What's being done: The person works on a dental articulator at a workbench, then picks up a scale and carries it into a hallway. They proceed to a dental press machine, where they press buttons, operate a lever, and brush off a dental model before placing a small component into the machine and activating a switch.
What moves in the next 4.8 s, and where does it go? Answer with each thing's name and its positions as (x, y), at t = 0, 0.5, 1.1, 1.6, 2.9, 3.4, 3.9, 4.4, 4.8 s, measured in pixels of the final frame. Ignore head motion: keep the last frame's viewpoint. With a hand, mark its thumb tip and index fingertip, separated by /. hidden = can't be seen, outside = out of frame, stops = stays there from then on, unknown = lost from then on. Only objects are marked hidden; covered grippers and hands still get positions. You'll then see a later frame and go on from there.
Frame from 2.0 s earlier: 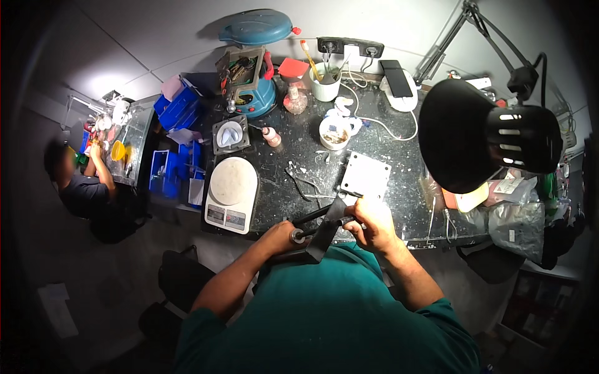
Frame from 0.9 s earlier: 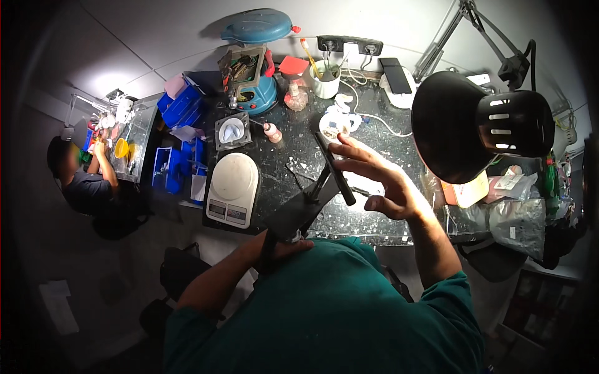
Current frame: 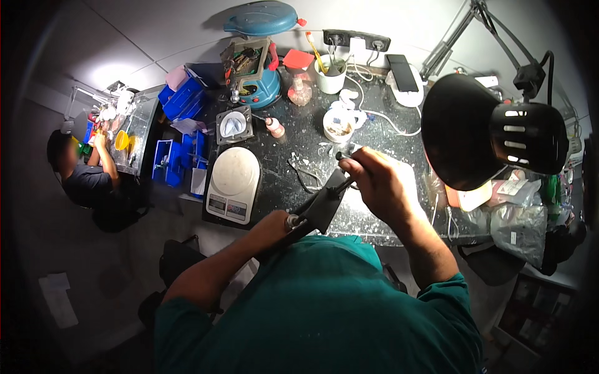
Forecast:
black metal screw press with T-handle: (314, 211) (302, 226) (285, 260) (280, 257) (285, 242) (281, 246) (284, 245) (288, 243) (304, 224)
left hand: (305, 235)/(295, 236) (311, 257)/(303, 245) (314, 256)/(322, 234) (314, 251)/(322, 233) (310, 252)/(318, 241) (311, 256)/(316, 241) (312, 256)/(317, 242) (315, 255)/(317, 240) (298, 233)/(300, 229)
right hand: (346, 167)/(356, 170) (376, 192)/(333, 189) (369, 262)/(338, 263) (349, 234)/(326, 248) (347, 191)/(334, 223) (351, 199)/(336, 230) (354, 201)/(339, 229) (361, 200)/(341, 235) (337, 187)/(320, 166)

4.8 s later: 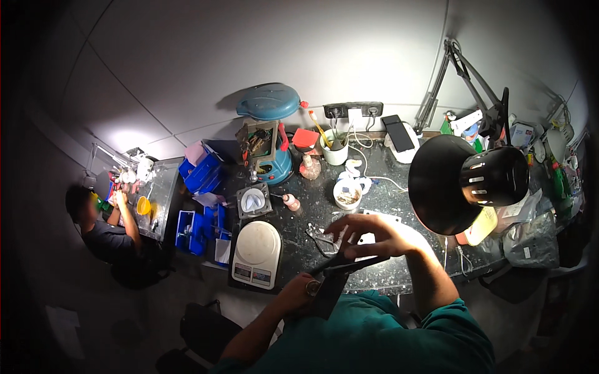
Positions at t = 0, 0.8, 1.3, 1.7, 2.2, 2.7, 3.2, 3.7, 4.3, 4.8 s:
black metal screw press with T-handle: (326, 283) (332, 272) (331, 264) (329, 266) (325, 241) (334, 237) (334, 247) (324, 273) (327, 271) (330, 273)
left hand: (321, 292)/(322, 288) (322, 292)/(314, 288) (323, 282)/(306, 285) (324, 283)/(309, 288) (315, 255)/(306, 261) (314, 251)/(309, 253) (315, 264)/(309, 266) (331, 303)/(314, 311) (334, 305)/(313, 310) (334, 307)/(313, 312)
right hand: (350, 251)/(336, 235) (352, 266)/(361, 248) (367, 237)/(362, 234) (363, 234)/(360, 229) (365, 209)/(363, 206) (367, 195)/(371, 203) (368, 206)/(368, 213) (367, 244)/(336, 217) (353, 235)/(350, 222) (356, 236)/(354, 223)

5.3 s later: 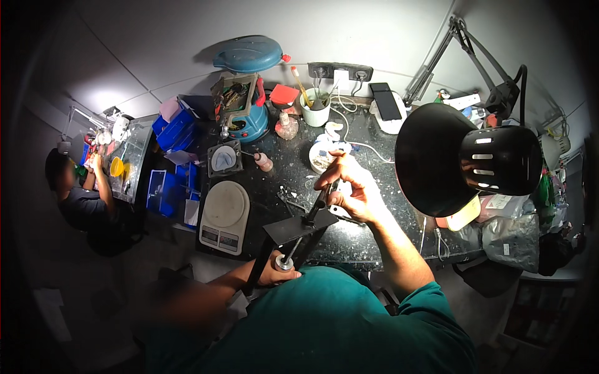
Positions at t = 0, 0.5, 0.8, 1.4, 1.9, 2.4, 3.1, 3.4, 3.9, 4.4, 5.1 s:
black metal screw press with T-handle: (296, 239) (294, 233) (291, 240) (306, 247) (311, 246) (317, 245) (316, 245) (310, 246) (324, 250) (308, 219) (311, 208)
left hand: (301, 276)/(282, 283) (280, 254)/(272, 256) (282, 265)/(272, 264) (290, 263)/(281, 262) (296, 262)/(286, 261) (300, 258)/(290, 246) (302, 259)/(296, 252) (294, 258)/(289, 252) (306, 260)/(301, 251) (291, 227)/(281, 220) (294, 216)/(287, 206)
right hand: (322, 207)/(322, 187) (311, 193)/(333, 203) (312, 205)/(336, 207) (334, 231)/(353, 221) (359, 224)/(351, 243) (362, 230)/(359, 229) (347, 230)/(361, 214) (356, 228)/(357, 213) (388, 234)/(379, 238) (354, 195)/(362, 204) (385, 208)/(391, 180)

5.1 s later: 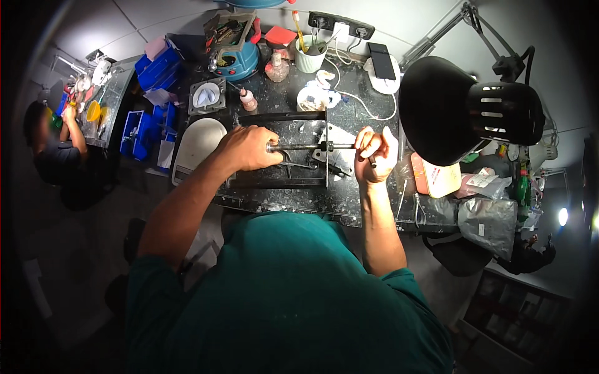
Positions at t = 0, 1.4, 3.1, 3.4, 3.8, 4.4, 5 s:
black metal screw press with T-handle: (298, 147) (293, 144) (278, 162) (279, 167) (281, 172) stops
left hand: (277, 155)/(270, 145) (274, 155)/(267, 143) (267, 177)/(260, 169) (264, 178)/(256, 167) (264, 181)/(256, 170) (266, 184)/(259, 174) (270, 180)/(262, 170)
right hand: (377, 155)/(385, 127) (377, 122)/(362, 123) (358, 138)/(350, 146) (358, 149)/(349, 149) (348, 156)/(351, 167) (342, 166)/(332, 159) (369, 163)/(358, 140)

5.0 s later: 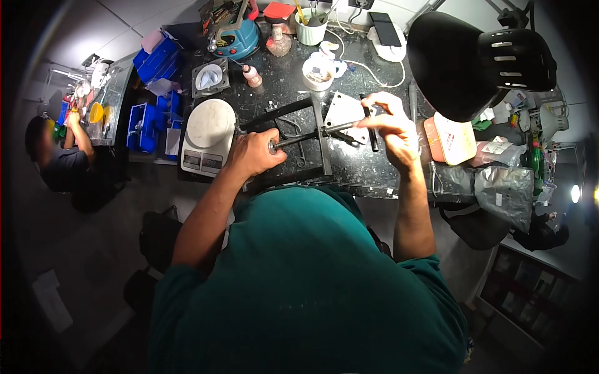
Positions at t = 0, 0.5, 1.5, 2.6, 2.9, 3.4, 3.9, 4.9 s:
black metal screw press with T-handle: (296, 140) (291, 143) (274, 149) (260, 134) (257, 134) (254, 134) stops
left hand: (281, 152)/(272, 143) (294, 154)/(279, 144) (287, 158)/(283, 145) (288, 145)/(281, 127) (285, 165)/(278, 141) (293, 169)/(268, 138) (284, 149)/(274, 137) (246, 213)/(262, 180)
right hand: (383, 126)/(369, 102) (311, 118)/(315, 114) (269, 135)/(248, 125) (280, 128)/(255, 115) (279, 122)/(256, 114) (278, 125)/(264, 115) (274, 131)/(264, 115) (270, 120)/(272, 114)

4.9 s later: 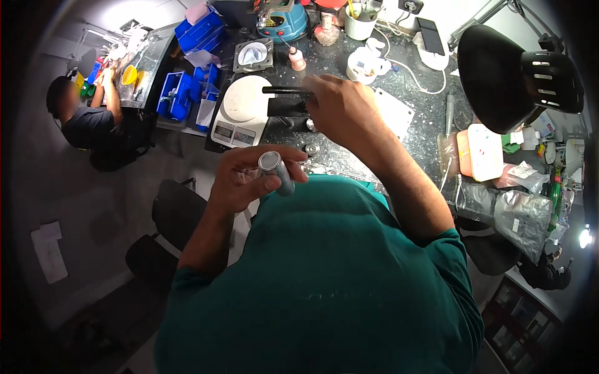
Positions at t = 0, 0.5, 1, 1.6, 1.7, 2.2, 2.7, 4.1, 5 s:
black metal screw press with T-handle: (292, 108) (285, 109) (294, 106) (318, 90) (315, 85) (192, 31) (200, 28) (203, 33) hidden
silver metal cartridge tube: (276, 172) hidden (168, 193) (198, 144) (202, 140) (214, 124) hidden (181, 75) (189, 160)
small round metal plug: (312, 150) (312, 150) (312, 150) (312, 146) (316, 147) (230, 118) hidden hidden hidden
white digital scale: (242, 111) (242, 111) (242, 111) (242, 111) (242, 111) (242, 111) (242, 111) (242, 111) (233, 155)
left hand: (278, 183)/(299, 154) (141, 207)/(168, 148) (182, 228)/(192, 192) (316, 155)/(309, 136) (317, 155)/(312, 142) (237, 126)/(226, 118) (225, 71)/(221, 66) (193, 70)/(192, 67) (205, 150)/(207, 153)
right hand: (313, 99)/(316, 94) (310, 99)/(311, 92) (299, 103)/(301, 84) (320, 61)/(332, 53) (319, 55)/(333, 47) outside (202, 8)/(212, 8) (202, 48)/(213, 27) (241, 126)/(249, 132)

